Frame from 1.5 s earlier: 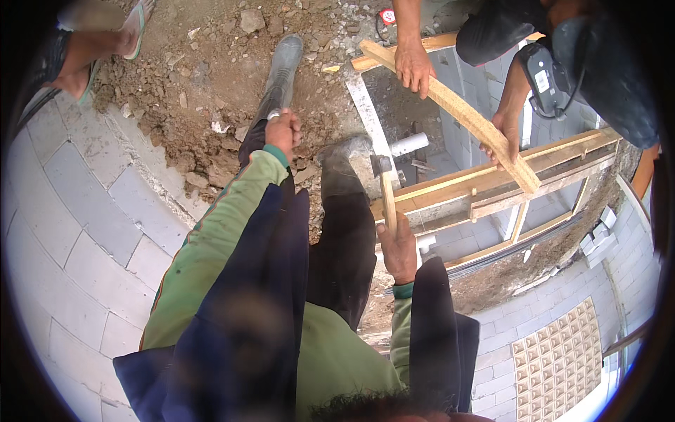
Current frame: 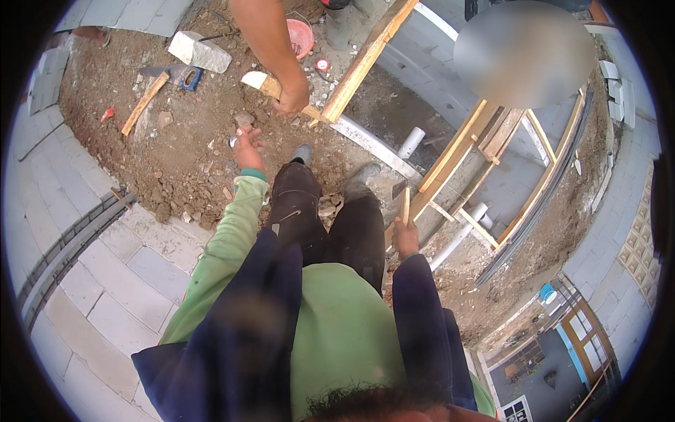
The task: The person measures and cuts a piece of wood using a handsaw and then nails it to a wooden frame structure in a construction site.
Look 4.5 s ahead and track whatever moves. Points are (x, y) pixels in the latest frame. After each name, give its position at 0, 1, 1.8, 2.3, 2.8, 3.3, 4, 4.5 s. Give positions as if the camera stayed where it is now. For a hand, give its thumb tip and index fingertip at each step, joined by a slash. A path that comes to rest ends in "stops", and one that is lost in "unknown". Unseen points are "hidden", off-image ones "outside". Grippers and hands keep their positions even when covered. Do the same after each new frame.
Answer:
hatchet with wooden handle: (405, 203) (423, 223) (416, 215) (407, 188) (356, 92) (339, 92) (332, 90) (345, 103)
long wooden plank: (264, 83) (366, 89) (348, 81) (337, 77) (330, 77) (327, 73) (319, 70) (315, 62)
short wooden batten: (312, 112) (312, 112) (312, 112) (312, 112) (306, 100) (299, 106) (302, 104) (316, 98)
left hand: (238, 129)/(249, 127) (348, 154)/(334, 158) (343, 123)/(332, 117) (333, 114)/(320, 107) (331, 104)/(320, 102) (327, 99)/(316, 94) (318, 102)/(306, 102) (315, 91)/(302, 91)
right hand: (396, 218)/(398, 220) (415, 232)/(414, 236) (409, 224)/(407, 228) (399, 195)/(397, 198) (342, 103)/(348, 99) (323, 106)/(336, 97) (318, 106)/(331, 98) (333, 119)/(344, 114)

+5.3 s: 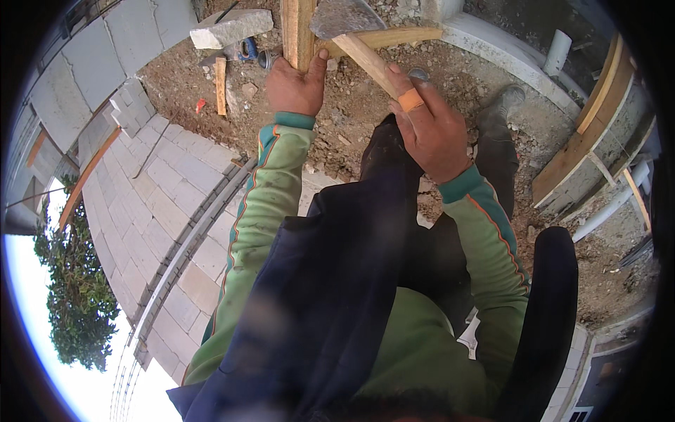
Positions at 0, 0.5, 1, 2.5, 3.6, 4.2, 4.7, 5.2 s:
hatchet with wooden handle: (361, 51) (296, 61) (312, 79) (259, 119) (171, 217) (231, 204) (248, 171) (145, 244)
long wooden plank: (297, 30) (292, 67) (279, 103) outside (277, 29) outside outside (245, 8)
short wooden batten: (380, 38) (361, 59) (361, 59) hidden hidden hidden hidden hidden
left hand: (327, 51)/(299, 64) (286, 84)/(273, 86) (239, 110)/(236, 97) (297, 92)/(314, 107) (315, 124)/(320, 104) (318, 111)/(295, 89) (324, 105)/(302, 85) (314, 107)/(293, 86)
right hand: (398, 104)/(394, 66) (376, 91)/(321, 59) (367, 109)/(324, 72) (321, 165)/(260, 135) (267, 256)/(208, 230) (272, 253)/(238, 230) (292, 222)/(281, 192) (223, 292)/(202, 276)

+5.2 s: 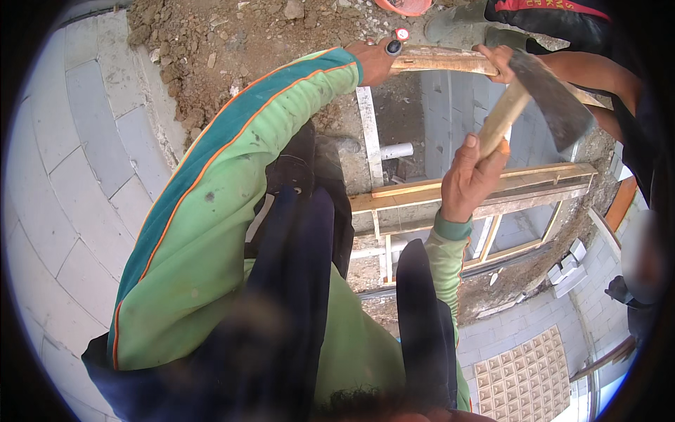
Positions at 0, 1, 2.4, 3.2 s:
hatchet with wooden handle: (515, 100) (578, 269) (429, 92) (422, 146)
long wooden plank: (485, 64) (472, 67) (478, 69) (488, 73)
left hand: (398, 64)/(401, 42) (389, 73)/(390, 52) (392, 72)/(396, 50) (401, 73)/(404, 47)
right hand: (479, 138)/(496, 134) (532, 213)/(551, 177) (417, 129)/(432, 129) (404, 172)/(411, 169)

